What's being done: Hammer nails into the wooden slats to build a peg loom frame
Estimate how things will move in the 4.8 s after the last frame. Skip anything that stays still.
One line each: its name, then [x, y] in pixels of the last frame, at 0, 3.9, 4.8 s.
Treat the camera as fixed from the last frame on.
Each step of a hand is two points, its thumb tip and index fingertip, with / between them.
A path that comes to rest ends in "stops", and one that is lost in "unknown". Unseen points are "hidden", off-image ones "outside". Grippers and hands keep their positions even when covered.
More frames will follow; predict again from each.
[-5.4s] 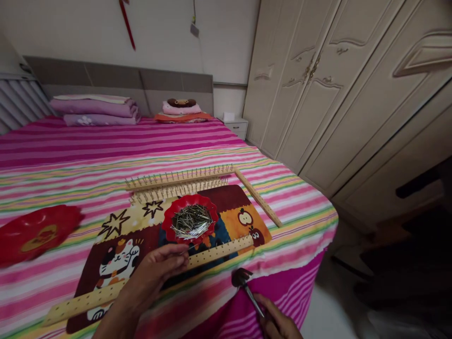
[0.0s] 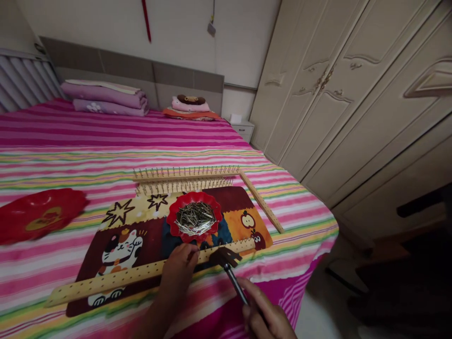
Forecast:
claw hammer: [232, 277] [245, 285] hidden
small steel nail: [198, 251] [212, 247] hidden
left hand: [197, 251]/[199, 254] [211, 249]/[213, 251] [202, 246]/[205, 243]
right hand: [244, 308]/[233, 282] [256, 305]/[248, 282] unknown

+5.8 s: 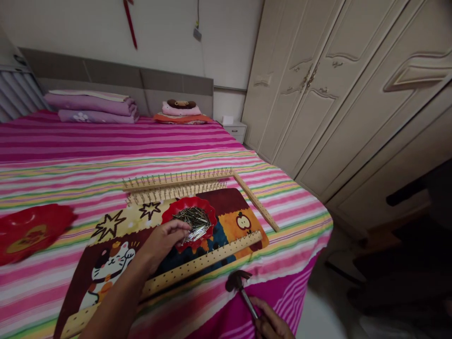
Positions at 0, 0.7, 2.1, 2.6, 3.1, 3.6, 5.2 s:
claw hammer: [245, 296] [245, 296] [245, 296] [245, 297] [247, 299] [236, 277] hidden
small steel nail: [189, 232] [195, 257] hidden [180, 255] [200, 255] [201, 257] hidden
left hand: [188, 231]/[190, 229] [195, 260]/[191, 252] [146, 263]/[150, 263] [184, 256]/[179, 254] [200, 255]/[199, 254] [200, 257]/[202, 260] [194, 231]/[197, 236]
right hand: [259, 313]/[247, 297] [256, 312]/[248, 299] [257, 313]/[249, 300] [255, 312]/[248, 298] [255, 313]/[249, 299] [248, 299]/[239, 277] unknown

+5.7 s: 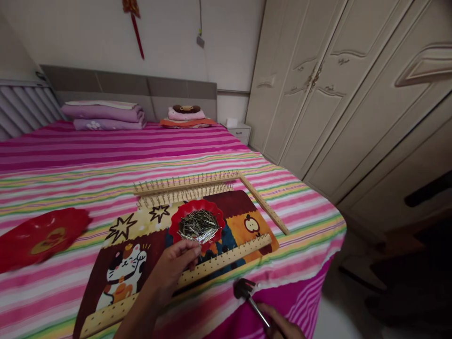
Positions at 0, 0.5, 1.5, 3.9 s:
small steel nail: [200, 246] [193, 255] [202, 259] hidden
left hand: [201, 248]/[201, 251] [191, 256]/[190, 251] [203, 259]/[202, 258] [179, 261]/[184, 254]

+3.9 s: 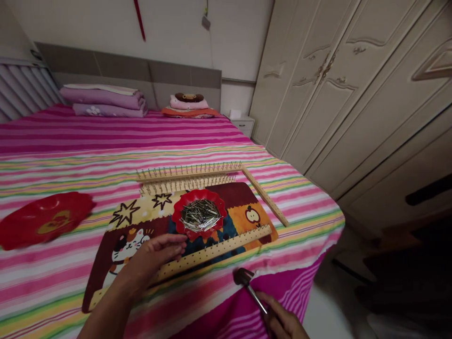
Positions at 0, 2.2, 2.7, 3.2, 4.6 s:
claw hammer: [251, 291] hidden hidden [253, 288] [229, 274]
small steel nail: hidden hidden hidden [185, 244] [193, 253]
left hand: [182, 245]/[186, 240] [193, 248]/[195, 246] [197, 225]/[199, 230] [188, 243]/[184, 243] [191, 255]/[193, 255]

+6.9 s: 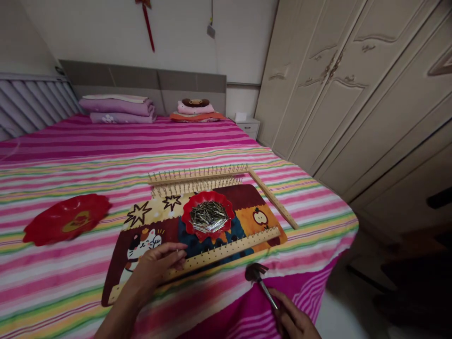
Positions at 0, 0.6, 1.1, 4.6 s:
claw hammer: [264, 287] [264, 288] [229, 273] [253, 291]
small steel nail: [186, 250] [193, 253] [195, 257] hidden
left hand: [184, 251]/[185, 249] [192, 253]/[192, 253] [194, 256]/[194, 262] [198, 241]/[197, 230]
right hand: [275, 304]/[264, 289] [276, 303]/[266, 288] [243, 299]/[232, 276] [266, 311]/[256, 292]

